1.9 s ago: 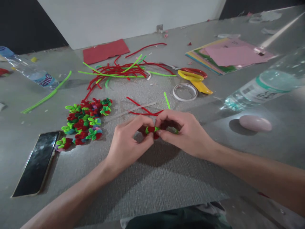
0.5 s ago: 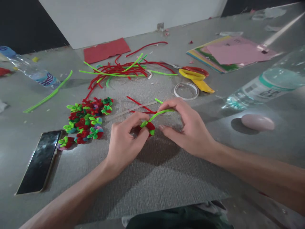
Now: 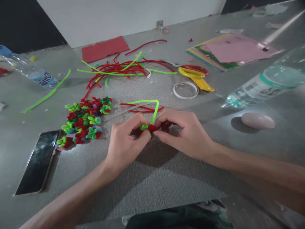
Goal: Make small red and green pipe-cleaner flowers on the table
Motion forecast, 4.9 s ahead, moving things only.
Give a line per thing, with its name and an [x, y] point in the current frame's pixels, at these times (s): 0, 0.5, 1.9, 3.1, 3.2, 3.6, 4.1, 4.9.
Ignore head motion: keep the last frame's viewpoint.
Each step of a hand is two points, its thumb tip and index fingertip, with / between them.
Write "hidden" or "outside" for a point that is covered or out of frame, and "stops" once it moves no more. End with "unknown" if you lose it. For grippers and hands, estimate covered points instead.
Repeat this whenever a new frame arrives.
red and green pipe-cleaner flower with long green stem: [149, 128] [153, 128] [154, 128] [155, 126] [155, 125] [154, 122] [153, 123] [156, 128]
left hand: [144, 132]/[148, 133] [149, 132]/[153, 129] [153, 135]/[152, 124] [153, 135]/[153, 123] [154, 135]/[153, 121] [154, 130]/[151, 113] [154, 133]/[153, 118] [153, 133]/[155, 120]
right hand: [156, 132]/[158, 132] [162, 133]/[159, 134] [160, 136]/[156, 134] [158, 133]/[154, 130] [157, 132]/[153, 129] [156, 130]/[152, 120] [157, 136]/[153, 129] [160, 138]/[159, 133]

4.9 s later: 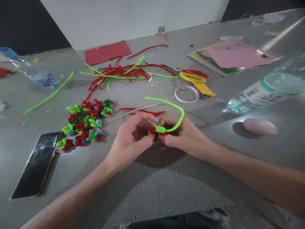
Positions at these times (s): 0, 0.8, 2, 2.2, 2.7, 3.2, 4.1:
left hand: [154, 137]/[157, 124] [152, 136]/[154, 125] [154, 142]/[157, 128] [155, 142]/[158, 129] [155, 143]/[159, 129] [154, 141]/[158, 128] [152, 132]/[153, 127]
right hand: [161, 142]/[160, 138] [157, 138]/[157, 136] [162, 141]/[161, 139] [163, 141]/[162, 139] [162, 142]/[163, 139] [161, 141]/[161, 138] [158, 129]/[157, 127]

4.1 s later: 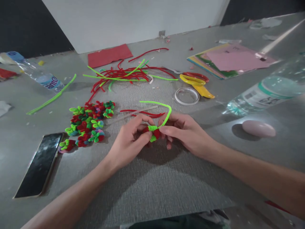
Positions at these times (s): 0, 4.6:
red and green pipe-cleaner flower with long green stem: [153, 132] [140, 129]

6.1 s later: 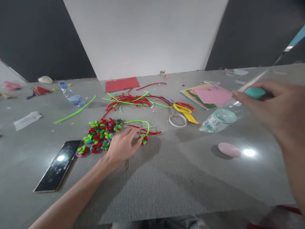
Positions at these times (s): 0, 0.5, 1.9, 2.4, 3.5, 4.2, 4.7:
red and green pipe-cleaner flower with long green stem: [144, 139] [146, 132] [148, 137] [151, 133] [157, 140] stops
left hand: [140, 137]/[141, 133] [144, 132]/[144, 133] [152, 145]/[154, 141] [152, 139]/[150, 132] [154, 145]/[156, 144] [158, 148]/[156, 147] [157, 147]/[158, 148]
right hand: [238, 91]/[246, 96] [204, 111]/[193, 104] [159, 144]/[158, 148] [160, 144]/[161, 149] [159, 150]/[161, 145] [160, 149]/[159, 147] [161, 148]/[161, 149]

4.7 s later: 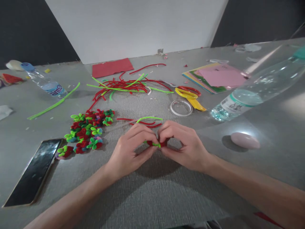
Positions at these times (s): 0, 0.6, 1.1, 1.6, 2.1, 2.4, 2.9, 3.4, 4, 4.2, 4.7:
right hand: [162, 145]/[162, 147] [165, 144]/[160, 142] [163, 145]/[160, 145] [162, 145]/[159, 143] [162, 145]/[161, 145] [161, 146]/[162, 143] [159, 146]/[161, 142] [159, 145]/[158, 138] [161, 148]/[161, 136] stops

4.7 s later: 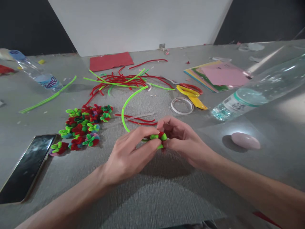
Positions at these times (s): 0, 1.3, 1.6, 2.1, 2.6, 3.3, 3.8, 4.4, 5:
red and green pipe-cleaner flower with long green stem: [160, 139] [155, 136] [155, 136] [155, 134] [156, 135] [155, 134] [156, 134] stops
left hand: [154, 143]/[162, 146] [155, 143]/[157, 142] [153, 140]/[156, 140] [154, 140]/[155, 139] [154, 140]/[156, 140] [153, 137]/[156, 137] [153, 138]/[157, 138] stops
right hand: [162, 145]/[160, 132] [160, 139]/[161, 133] [159, 141]/[161, 134] [158, 141]/[161, 134] [159, 139]/[161, 135] [158, 136]/[152, 134] [159, 137]/[156, 136] [161, 141]/[159, 139] [161, 142]/[158, 137]

